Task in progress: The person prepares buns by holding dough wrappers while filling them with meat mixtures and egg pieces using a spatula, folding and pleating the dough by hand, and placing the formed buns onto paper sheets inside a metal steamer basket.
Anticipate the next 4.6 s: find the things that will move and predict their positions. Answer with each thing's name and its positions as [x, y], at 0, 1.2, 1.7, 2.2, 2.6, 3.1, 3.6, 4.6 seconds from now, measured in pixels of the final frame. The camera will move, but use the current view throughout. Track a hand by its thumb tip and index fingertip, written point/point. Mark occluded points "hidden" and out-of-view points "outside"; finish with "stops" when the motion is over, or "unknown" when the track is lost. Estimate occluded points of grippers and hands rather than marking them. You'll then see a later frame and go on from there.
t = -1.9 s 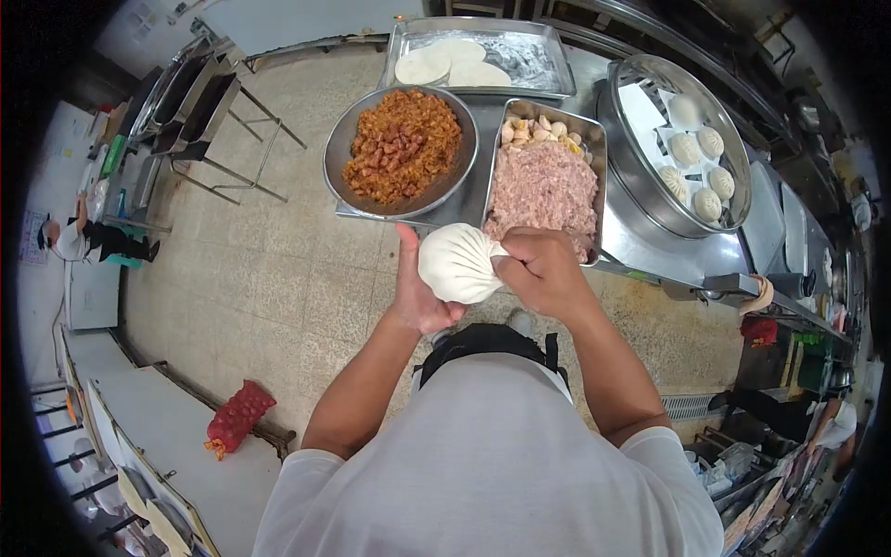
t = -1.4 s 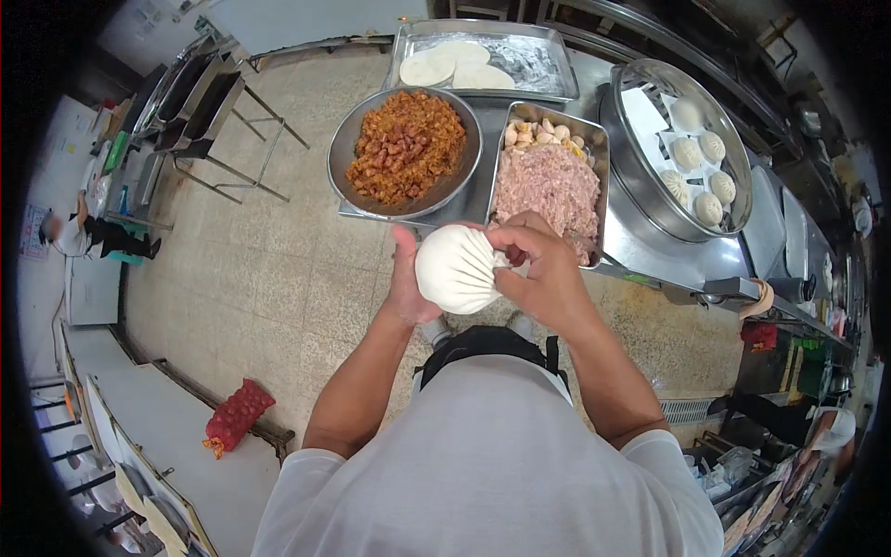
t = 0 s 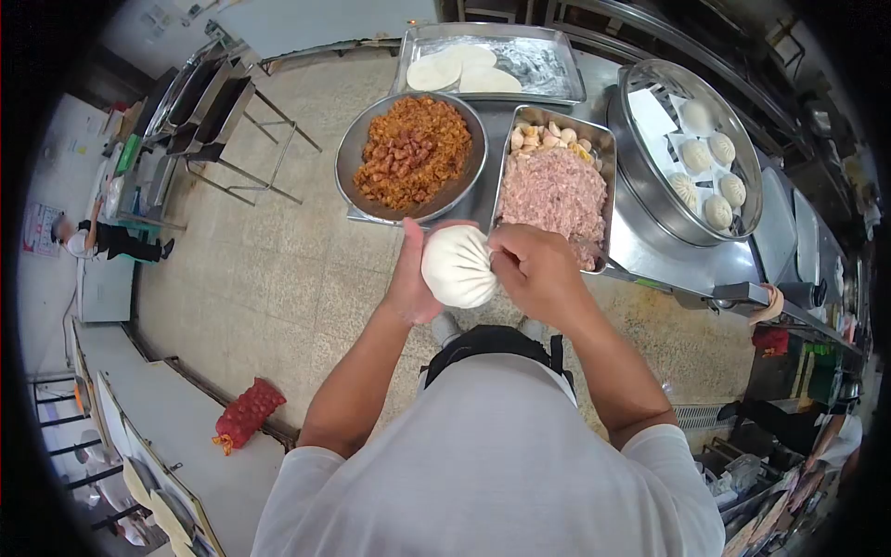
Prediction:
pleated white bun: [458, 266] [451, 259] [419, 266] [458, 277] [520, 286] [525, 270] [468, 237] [533, 263]
left hand: [400, 215]/[478, 228] [383, 227]/[461, 210] [372, 221]/[442, 218] [428, 216]/[500, 234] [468, 226]/[546, 237] [467, 214]/[555, 227] [436, 176]/[514, 199] [494, 195]/[574, 224]
right hand: [494, 265]/[493, 255] [480, 263]/[482, 256] [438, 284]/[429, 262] [477, 296]/[472, 280] [546, 306]/[537, 290] [549, 281]/[547, 265] [496, 251]/[490, 231] [554, 281]/[559, 257]

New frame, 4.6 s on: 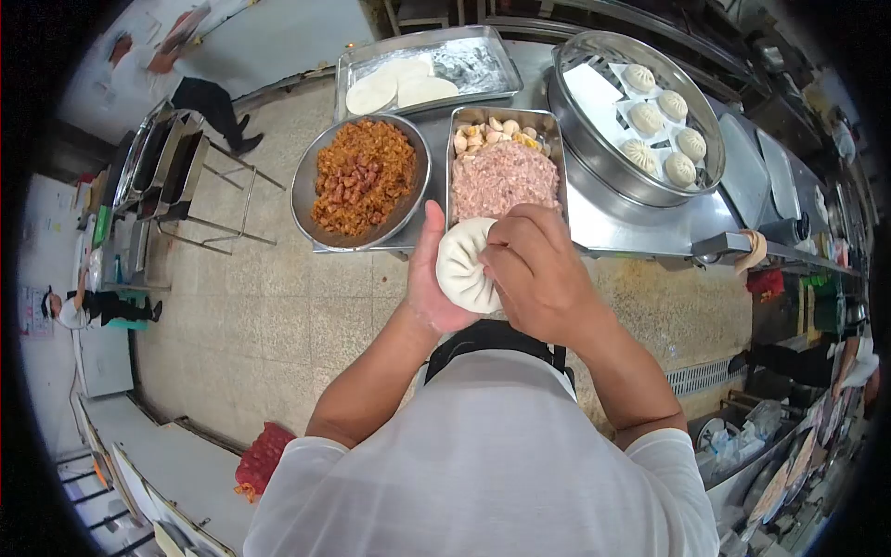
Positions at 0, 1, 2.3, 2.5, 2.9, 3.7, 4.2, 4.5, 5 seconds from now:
pleated white bun: [473, 265] [424, 269] [693, 235] [706, 234] [706, 217] [669, 145] [656, 123] [648, 96] [602, 114]
white square paper sheet: [607, 130] [607, 130] [607, 130] [607, 130] [607, 130] [593, 111] [602, 100] [619, 95] [593, 116]
left hand: [427, 206]/[509, 216] [386, 212]/[457, 219] [685, 211]/[661, 192] [705, 228]/[684, 197] [613, 129]/[605, 106] [584, 97]/[583, 89] [604, 89]/[600, 87] [623, 84]/[621, 83] [597, 76]/[589, 84]
right hand: [496, 278]/[494, 254] [445, 275]/[441, 252] [710, 251]/[688, 202] [747, 240]/[706, 198] [738, 215]/[703, 193] [688, 136]/[670, 132] [664, 115]/[659, 110] [640, 100]/[652, 80] [598, 122]/[601, 99]

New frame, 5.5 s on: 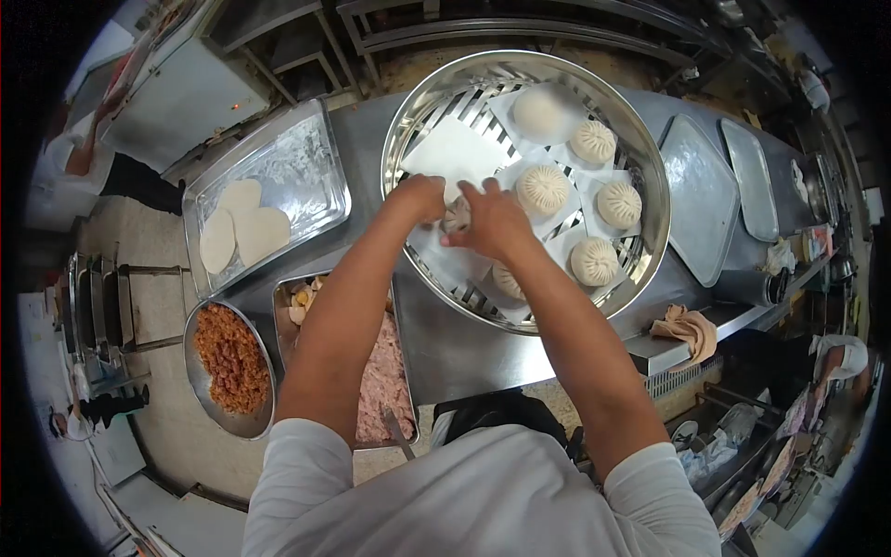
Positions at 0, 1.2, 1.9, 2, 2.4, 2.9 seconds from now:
pleated white bun: [464, 216] [471, 236] stops
left hand: [432, 208]/[432, 201] [432, 154]/[432, 151] [352, 252]/[357, 238] [378, 246]/[381, 231] [374, 239]/[388, 227] [363, 250]/[378, 237]
right hand: [456, 241]/[467, 187] [454, 217]/[455, 194] [426, 214]/[419, 210] [427, 218]/[418, 214] [425, 222]/[419, 222] [423, 211]/[418, 207]

